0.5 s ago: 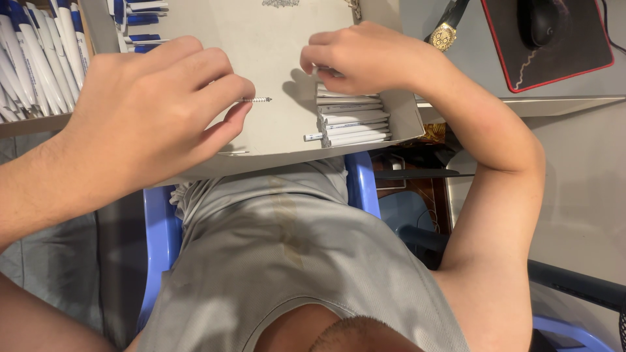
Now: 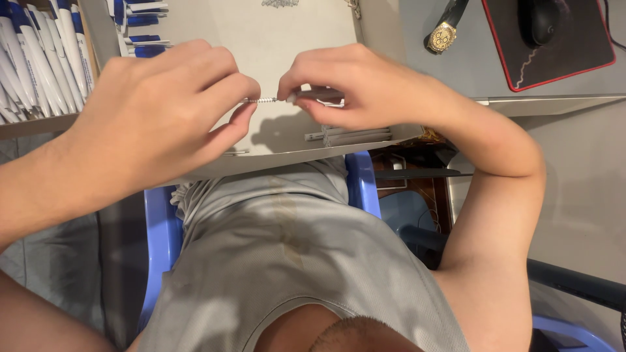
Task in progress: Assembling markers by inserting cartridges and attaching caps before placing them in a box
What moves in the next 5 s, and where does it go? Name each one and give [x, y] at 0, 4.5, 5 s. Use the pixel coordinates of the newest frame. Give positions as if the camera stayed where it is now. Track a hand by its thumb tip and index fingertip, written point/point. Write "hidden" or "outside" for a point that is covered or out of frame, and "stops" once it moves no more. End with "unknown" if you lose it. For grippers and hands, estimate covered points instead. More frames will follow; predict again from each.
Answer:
white pen barrel: [315, 95] [269, 118] [269, 118]
left hand: [246, 95]/[234, 97] [270, 115]/[239, 115] [270, 115]/[240, 115]

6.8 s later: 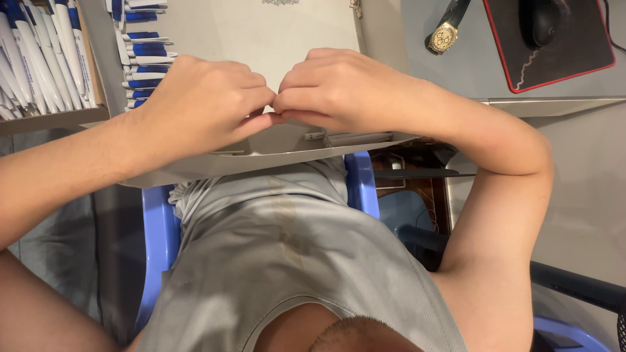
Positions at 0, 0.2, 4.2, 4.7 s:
white pen barrel: [269, 110] [268, 110] [285, 97] [283, 98]
left hand: [276, 112]/[251, 111] [278, 113]/[247, 114] [86, 246]/[98, 252] outside/[162, 1]
right hand: [280, 112]/[283, 108] [279, 113]/[285, 108] [279, 92]/[274, 86] [280, 98]/[274, 89]

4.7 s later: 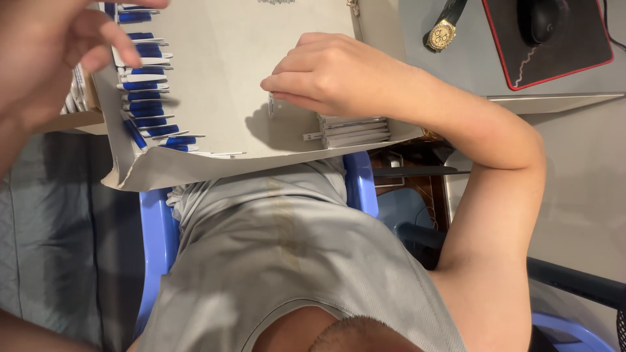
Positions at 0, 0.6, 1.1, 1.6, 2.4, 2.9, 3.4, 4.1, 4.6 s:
white pen barrel: [280, 94] [278, 93] [279, 91] hidden hidden hidden [286, 89] [305, 96] [302, 99]
blue pen cap with white clip: hidden hidden hidden hidden hidden hidden [179, 15] [244, 91] [250, 108]
left hand: outside [178, 32]/[156, 38] [171, 52]/[155, 51] [163, 71]/[156, 64] [139, 54]/[153, 61] [150, 53]/[152, 47] [163, 26]/[142, 33] [219, 103]/[241, 78] [242, 115]/[238, 96]
right hand: [276, 93]/[270, 85] [278, 92]/[268, 85] [280, 93]/[267, 83] [278, 91]/[266, 88] [277, 95]/[266, 89] [277, 98]/[278, 96] [276, 92]/[263, 90] [277, 103]/[262, 94] [280, 105]/[264, 104]

